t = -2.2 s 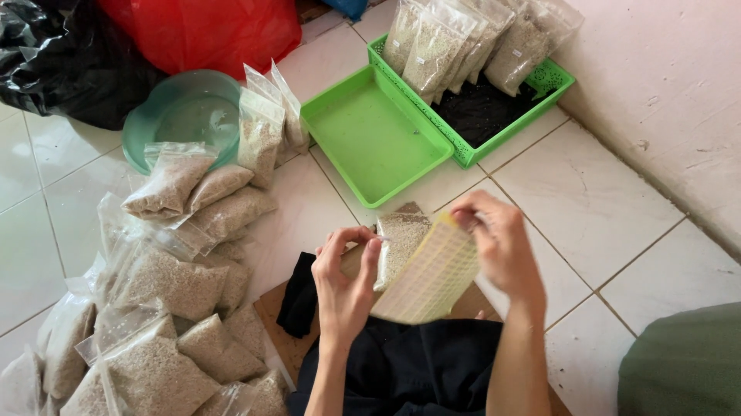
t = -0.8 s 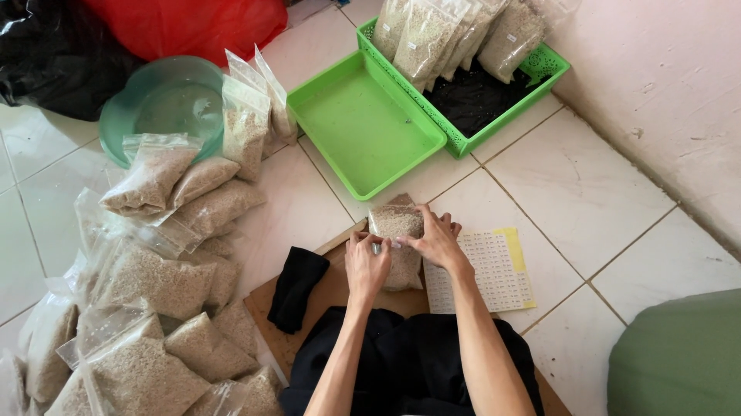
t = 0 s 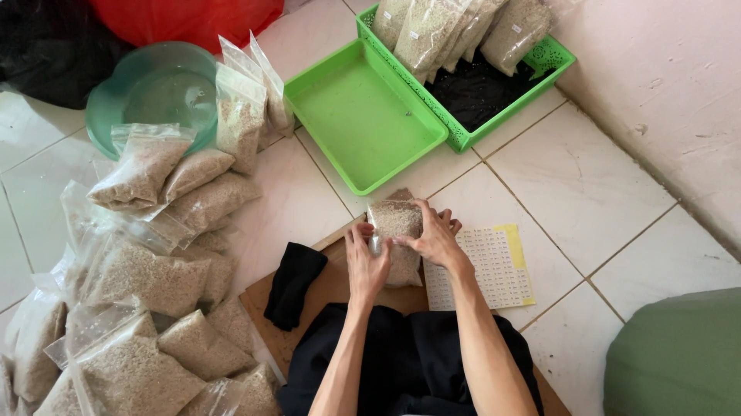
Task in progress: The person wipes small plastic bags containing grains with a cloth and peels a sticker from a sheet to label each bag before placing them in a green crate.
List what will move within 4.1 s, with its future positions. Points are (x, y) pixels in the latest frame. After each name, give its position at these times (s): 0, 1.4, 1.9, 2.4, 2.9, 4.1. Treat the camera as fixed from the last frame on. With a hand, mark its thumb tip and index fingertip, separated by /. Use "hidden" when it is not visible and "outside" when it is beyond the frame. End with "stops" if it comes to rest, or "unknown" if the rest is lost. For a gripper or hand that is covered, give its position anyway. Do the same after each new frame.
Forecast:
small white label sticker: (375, 244) (388, 249) (387, 252) (390, 258) (391, 256) hidden
left hand: (389, 240)/(372, 230) (385, 250)/(364, 225) (377, 251)/(358, 226) (381, 243)/(370, 225) (392, 252)/(369, 226) (381, 242)/(365, 231)
right hand: (394, 242)/(412, 206) (392, 247)/(415, 194) (398, 251)/(424, 193) (402, 256)/(406, 215) (407, 260)/(417, 219) (392, 268)/(411, 219)

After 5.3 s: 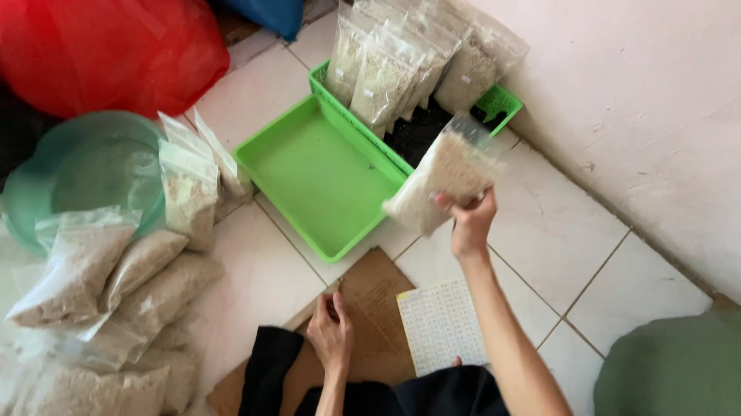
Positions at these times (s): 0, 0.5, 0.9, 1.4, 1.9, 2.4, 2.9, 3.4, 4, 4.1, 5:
small plastic bag of grains: (446, 179) (476, 94) (467, 89) (463, 85) (476, 86) stops
folded black cloth: (270, 367) (270, 367) (270, 367) (270, 367) (270, 367) (270, 367) (276, 374) (277, 342) (392, 320) (395, 316) (387, 316)
left hand: (336, 297)/(338, 306) (340, 293)/(342, 307) (341, 292)/(342, 312) (342, 290)/(342, 311) (340, 291)/(343, 308) (351, 292)/(353, 299) (318, 367)/(294, 339) (273, 363)/(265, 352) (351, 297)/(343, 278) (305, 262)/(301, 252) (253, 197)/(237, 172)
right hand: (437, 195)/(468, 177) (466, 102)/(509, 95) (453, 90)/(497, 84) (441, 118)/(483, 102) (441, 139)/(461, 114) (373, 325)/(360, 324) (385, 329)/(376, 330) (366, 336)/(360, 330) (395, 323)/(394, 282) (398, 319)/(392, 292) (388, 319)/(393, 283)

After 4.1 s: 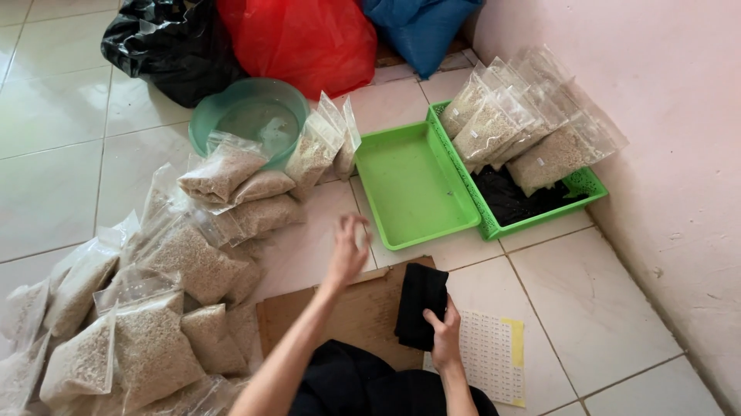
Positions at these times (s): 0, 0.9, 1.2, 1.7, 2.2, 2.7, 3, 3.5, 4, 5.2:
small plastic bag of grains: (331, 126) (331, 126) (334, 127) (336, 135) (380, 235) (397, 298) (399, 294) (400, 300) (397, 309) (389, 300)
folded black cloth: (420, 306) (411, 312) (410, 312) (410, 311) (448, 301) (452, 300) (453, 299) (456, 298) (449, 298) (414, 269)
left hand: (369, 233)/(369, 224) (349, 173)/(346, 151) (360, 152)/(338, 147) (346, 151)/(349, 165) (363, 223)/(359, 239) (385, 262)/(388, 269) (397, 254)/(397, 257) (397, 257)/(396, 264) (381, 265)/(383, 266) (388, 337)/(373, 295)
right hand: (422, 308)/(425, 287) (411, 312)/(426, 288) (410, 311)/(428, 288) (411, 310)/(429, 287) (447, 301)/(456, 289) (451, 303)/(460, 289) (451, 303)/(460, 289) (455, 302)/(468, 287) (442, 298)/(463, 285) (422, 287)/(424, 267)

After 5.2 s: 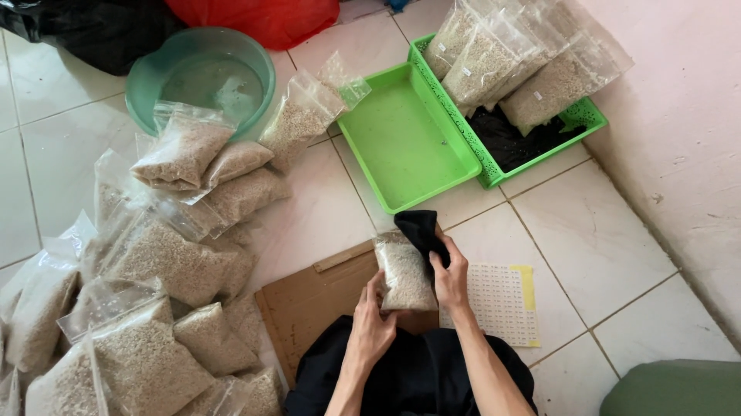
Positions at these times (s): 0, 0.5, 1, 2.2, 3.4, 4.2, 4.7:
small plastic bag of grains: (404, 274) (402, 270) (398, 271) (407, 253) (403, 274) (409, 254) (404, 269)
folded black cloth: (424, 236) (430, 237) (450, 243) (382, 282) (396, 239) (386, 281) (397, 227)
left hand: (406, 310)/(382, 268) (408, 297)/(367, 258) (386, 287)/(369, 262) (377, 300)/(381, 285) (382, 286)/(380, 271) (379, 292)/(376, 267) (383, 287)/(380, 270)
right hand: (432, 253)/(432, 231) (437, 247)/(437, 232) (456, 253)/(457, 242) (394, 299)/(384, 286) (397, 252)/(398, 240) (386, 299)/(385, 276) (403, 239)/(395, 220)

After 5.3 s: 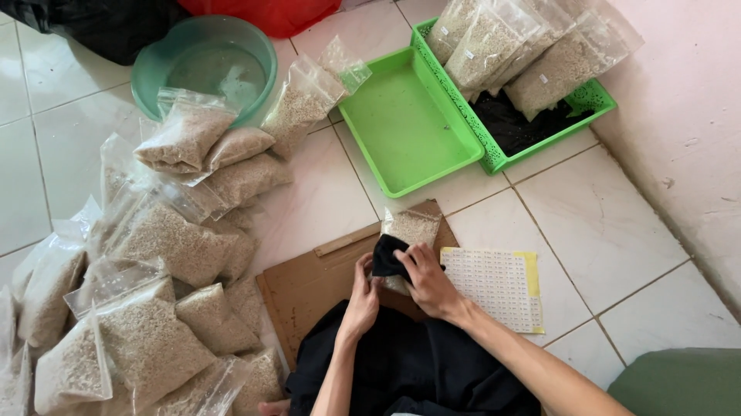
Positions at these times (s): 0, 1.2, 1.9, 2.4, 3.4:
folded black cloth: (393, 257) (390, 252) (388, 267) (423, 278) (463, 258)
left hand: (379, 274)/(374, 251) (378, 273)/(371, 251) (377, 279)/(373, 252) (381, 272)/(373, 252) (414, 273)/(394, 264)
right hand: (402, 281)/(394, 258) (395, 265)/(375, 248) (404, 294)/(373, 272) (432, 285)/(415, 240) (463, 249)/(475, 230)

